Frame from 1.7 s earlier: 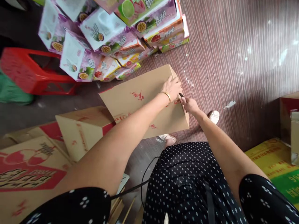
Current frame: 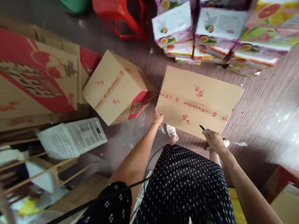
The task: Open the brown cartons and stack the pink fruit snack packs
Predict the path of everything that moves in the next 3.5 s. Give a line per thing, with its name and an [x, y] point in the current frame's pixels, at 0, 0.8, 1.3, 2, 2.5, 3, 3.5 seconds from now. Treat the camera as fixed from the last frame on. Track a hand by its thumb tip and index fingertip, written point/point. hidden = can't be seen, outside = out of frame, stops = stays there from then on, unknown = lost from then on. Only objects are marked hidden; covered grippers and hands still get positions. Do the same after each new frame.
brown carton with red print: [199, 103] [173, 104] [168, 101] [172, 101] [174, 100] [178, 96] [182, 94]
utility knife: [205, 131] [172, 105] [156, 91] [157, 90] [163, 94] [196, 104] [181, 100]
left hand: [160, 114]/[157, 105] [152, 113]/[155, 109] [151, 112]/[154, 109] [152, 107]/[156, 105] [154, 106]/[156, 104] [157, 105]/[158, 103] [161, 100]/[161, 102]

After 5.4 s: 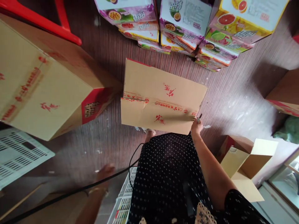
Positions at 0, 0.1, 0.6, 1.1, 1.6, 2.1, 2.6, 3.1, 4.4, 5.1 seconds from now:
brown carton with red print: [161, 100] [162, 99] [162, 99] [163, 99] [164, 100] [164, 101] [164, 100] [164, 102] [165, 104] [167, 104]
utility knife: [199, 118] [199, 118] [200, 117] [198, 117] [201, 117] [200, 119] [201, 112] [191, 116] hidden [187, 123]
right hand: [196, 119]/[194, 120] [197, 119]/[195, 119] [197, 116]/[194, 120] [196, 117]/[194, 119] [198, 117]/[194, 117] [197, 117]/[194, 118] [197, 112]/[195, 115] [189, 117]/[186, 118] unknown

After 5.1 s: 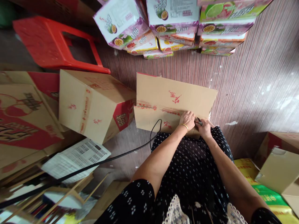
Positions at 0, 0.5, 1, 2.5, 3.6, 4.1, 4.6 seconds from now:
brown carton with red print: [174, 105] [173, 104] [173, 104] [173, 104] [171, 103] [170, 103] [167, 104]
utility knife: [199, 121] [200, 118] [199, 118] [196, 114] [189, 112] hidden hidden
left hand: [194, 118]/[193, 118] [191, 120]/[192, 119] [188, 119]/[189, 118] [186, 116]/[187, 117] [178, 117]/[179, 116] [180, 117]/[180, 116] [179, 131]/[178, 129]
right hand: [196, 123]/[198, 124] [195, 118]/[194, 119] [194, 119]/[194, 119] [193, 114]/[192, 116] [187, 112]/[185, 113] [183, 107]/[182, 108] [181, 100]/[180, 103]

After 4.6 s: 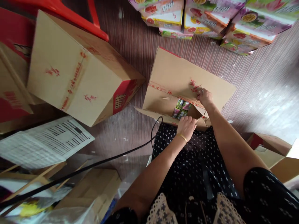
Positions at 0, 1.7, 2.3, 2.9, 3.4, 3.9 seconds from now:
brown carton with red print: [185, 93] [189, 110] [186, 108] [185, 102] stops
utility knife: hidden hidden hidden [228, 109] [236, 106] [227, 117]
left hand: [196, 122]/[193, 121] [191, 151]/[192, 153] [190, 144]/[189, 141] [200, 114]/[199, 114] [201, 116]/[203, 115] [191, 103]/[190, 102]

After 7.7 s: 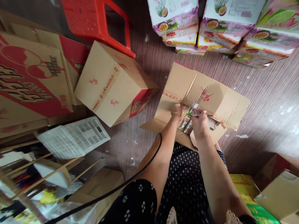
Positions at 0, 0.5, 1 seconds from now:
utility knife: [197, 111] [252, 97] [196, 120]
right hand: [205, 107]/[199, 105] [237, 82]/[226, 87] [199, 127]/[196, 127]

